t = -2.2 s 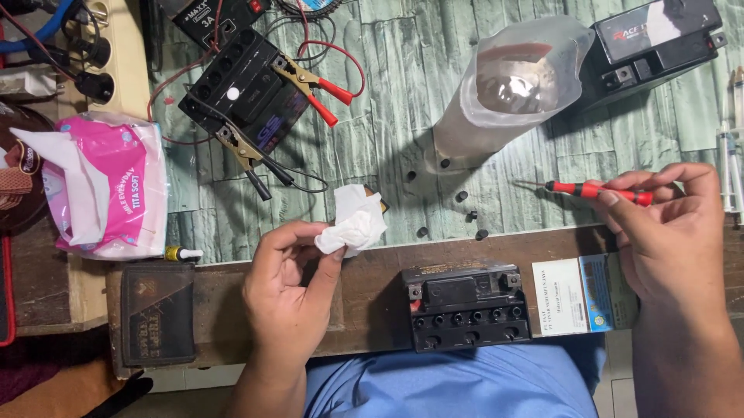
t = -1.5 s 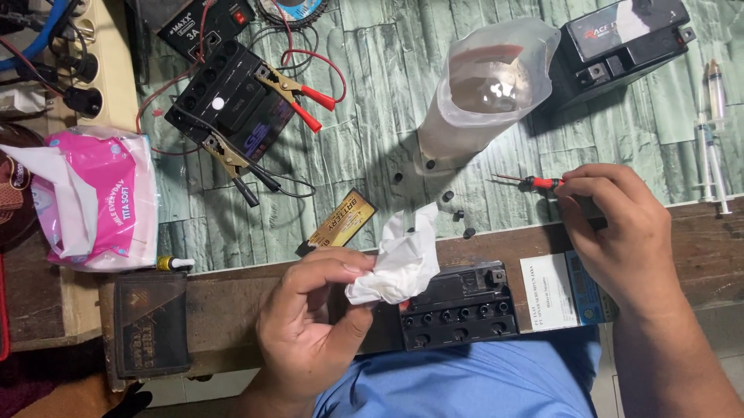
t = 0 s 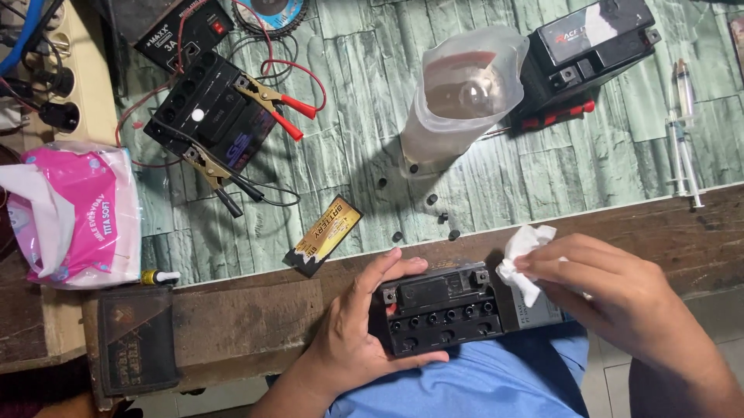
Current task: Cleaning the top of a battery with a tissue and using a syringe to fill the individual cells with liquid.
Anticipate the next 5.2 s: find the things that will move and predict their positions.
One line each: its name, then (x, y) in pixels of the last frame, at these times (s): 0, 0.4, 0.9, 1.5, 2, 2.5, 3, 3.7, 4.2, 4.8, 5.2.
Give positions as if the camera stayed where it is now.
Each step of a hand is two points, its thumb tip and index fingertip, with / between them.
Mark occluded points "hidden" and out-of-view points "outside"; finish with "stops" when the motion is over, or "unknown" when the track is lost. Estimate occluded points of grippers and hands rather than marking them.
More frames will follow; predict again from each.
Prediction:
crumpled white tissue: (523, 260) (479, 316) (516, 317) (529, 285) (481, 312) (477, 312) (479, 333) (378, 352) (418, 323) (538, 205) (523, 208)
black battery with open cells: (442, 309) (438, 312) (441, 318) (440, 314) (440, 314) (442, 315) (439, 316) (427, 315) (417, 322) (431, 292) (442, 278)
left hand: (442, 363)/(394, 251) (440, 363)/(386, 243) (442, 366)/(385, 247) (438, 366)/(390, 248) (443, 364)/(392, 248) (441, 365)/(388, 244) (440, 364)/(390, 246) (422, 336)/(387, 247) (427, 368)/(383, 253) (435, 336)/(379, 224) (443, 325)/(391, 204)
right hand: (539, 289)/(524, 278) (491, 343)/(463, 320) (555, 299)/(552, 286) (547, 283)/(556, 265) (513, 325)/(482, 299) (510, 308)/(485, 291) (506, 334)/(486, 315) (422, 369)/(400, 339) (475, 314)/(464, 292) (572, 212)/(564, 181) (645, 167)/(651, 128)

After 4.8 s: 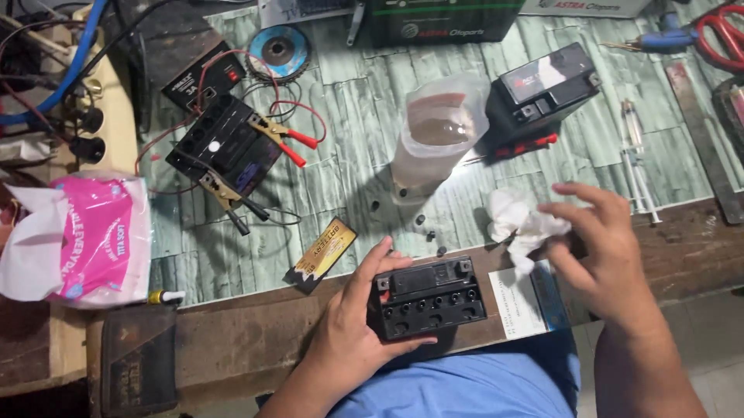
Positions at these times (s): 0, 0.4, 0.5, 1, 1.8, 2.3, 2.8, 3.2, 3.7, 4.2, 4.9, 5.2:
crumpled white tissue: (521, 223) (497, 225) stops
black battery with open cells: (430, 298) (440, 287) stops
thin syringe with blue needle hub: (631, 180) (631, 180) (631, 180) (631, 180) (649, 207) (624, 229) (596, 255) (393, 262) (443, 236) (442, 241) (435, 254) (430, 267)
left hand: (433, 343)/(385, 238) (440, 334)/(395, 222) (439, 334)/(395, 222) (386, 359)/(326, 216) (362, 310)/(343, 260) (357, 299)/(339, 254) (340, 253)/(352, 260) (385, 255)/(405, 226) (451, 258)/(458, 225) (451, 263)/(451, 241) (442, 277)/(440, 256) (442, 282)/(446, 259)
right hand: (555, 237)/(546, 210) (612, 198)/(613, 165) (655, 181)/(663, 140) (650, 217)/(664, 220) (658, 228)/(663, 212) unknown

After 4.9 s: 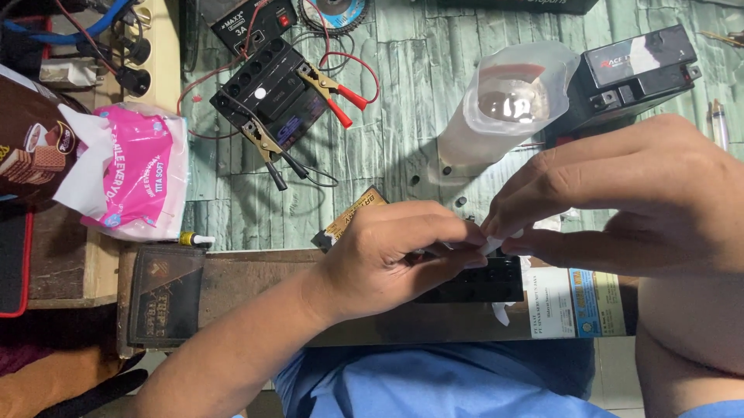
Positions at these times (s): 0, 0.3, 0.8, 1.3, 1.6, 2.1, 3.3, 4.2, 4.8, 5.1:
thin syringe with blue needle hub: (493, 244) (484, 256) (479, 251) (483, 269) (486, 273) (486, 278) (484, 273) (491, 272) stops
left hand: (478, 263)/(479, 241) (476, 268)/(485, 245) (469, 272)/(480, 251) (467, 278)/(475, 257) (469, 280)/(477, 261) (469, 282)/(477, 266) (467, 279)/(473, 262) (471, 279)/(479, 259) stops
right hand: (512, 250)/(496, 234) (511, 260)/(493, 255) (521, 274)/(495, 269) (529, 284)/(510, 274) (528, 288)/(510, 277) (511, 296)/(506, 279) (501, 281)/(499, 271) (522, 291)/(512, 263) (535, 300)/(547, 267) (540, 304)/(561, 269)

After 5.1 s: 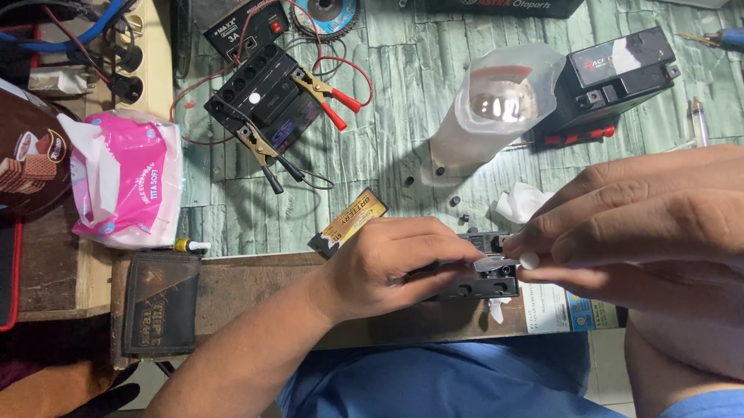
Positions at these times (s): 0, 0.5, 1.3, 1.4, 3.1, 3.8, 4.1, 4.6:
thin syringe with blue needle hub: (492, 265) (493, 264) (496, 261) (495, 261) hidden (599, 24) (606, 13) (599, 12)
left hand: (464, 274)/(477, 255) (464, 275)/(477, 254) (465, 275)/(478, 254) (465, 275)/(479, 254) (390, 189)/(413, 165) (407, 207)/(422, 180) (407, 209)/(425, 186) (409, 211)/(425, 191)
right hand: (536, 294)/(555, 259) (540, 287)/(575, 254) (547, 264)/(609, 223) (543, 256)/(611, 218) unknown

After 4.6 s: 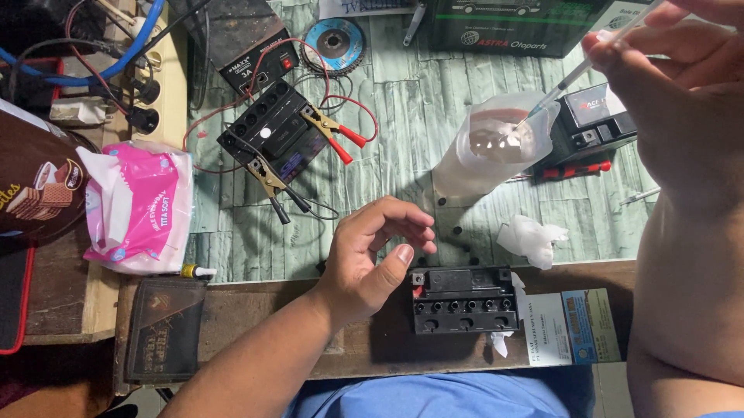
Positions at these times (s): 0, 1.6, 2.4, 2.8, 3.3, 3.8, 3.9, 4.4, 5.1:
thin syringe with blue needle hub: (591, 63) (639, 206) (441, 296) (424, 298) (419, 302) (425, 307) stops
left hand: (412, 247)/(427, 227) (412, 253)/(432, 232) (412, 262)/(435, 246) (408, 266)/(430, 254) (406, 284)/(423, 279) (423, 314)/(429, 298) (422, 313)/(430, 298) (421, 316)/(427, 304) (424, 317)/(426, 304)
right hand: (597, 38)/(662, 6) (653, 227)/(656, 196) (467, 303)/(451, 287) (458, 303)/(441, 295) (443, 314)/(428, 304) (434, 319)/(429, 301) (433, 318)/(431, 301) (446, 320)/(431, 311) (450, 323)/(435, 309)

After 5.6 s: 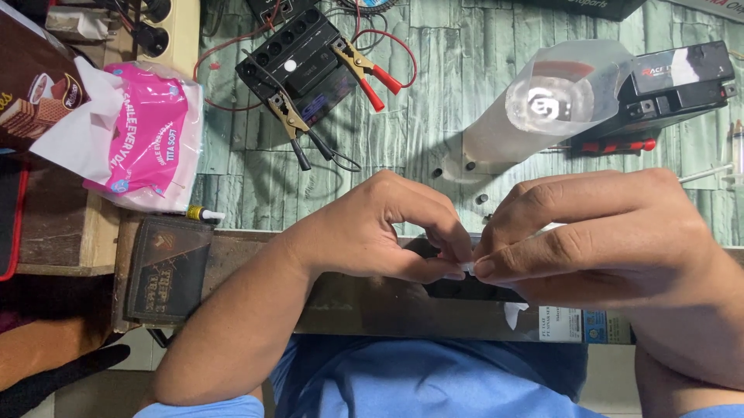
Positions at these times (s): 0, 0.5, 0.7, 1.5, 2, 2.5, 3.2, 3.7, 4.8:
thin syringe with blue needle hub: (467, 267) (471, 265) (471, 265) (485, 265) (493, 264) (499, 262) (496, 259) (499, 220) (666, 32)
left hand: (461, 279)/(464, 263) (460, 275)/(462, 263) (462, 275)/(461, 265) (462, 280)/(464, 264) (461, 278)/(463, 265) (460, 274)/(469, 260) (462, 279)/(466, 263) (467, 256)/(473, 232) (434, 162)/(451, 177)
right hand: (507, 283)/(482, 270) (510, 274)/(488, 269) (512, 276)/(491, 266) (538, 283)/(520, 276) (561, 267)/(562, 275) (573, 255)/(588, 268) (548, 237)/(579, 245) (497, 258)/(582, 154) (737, 0)/outside

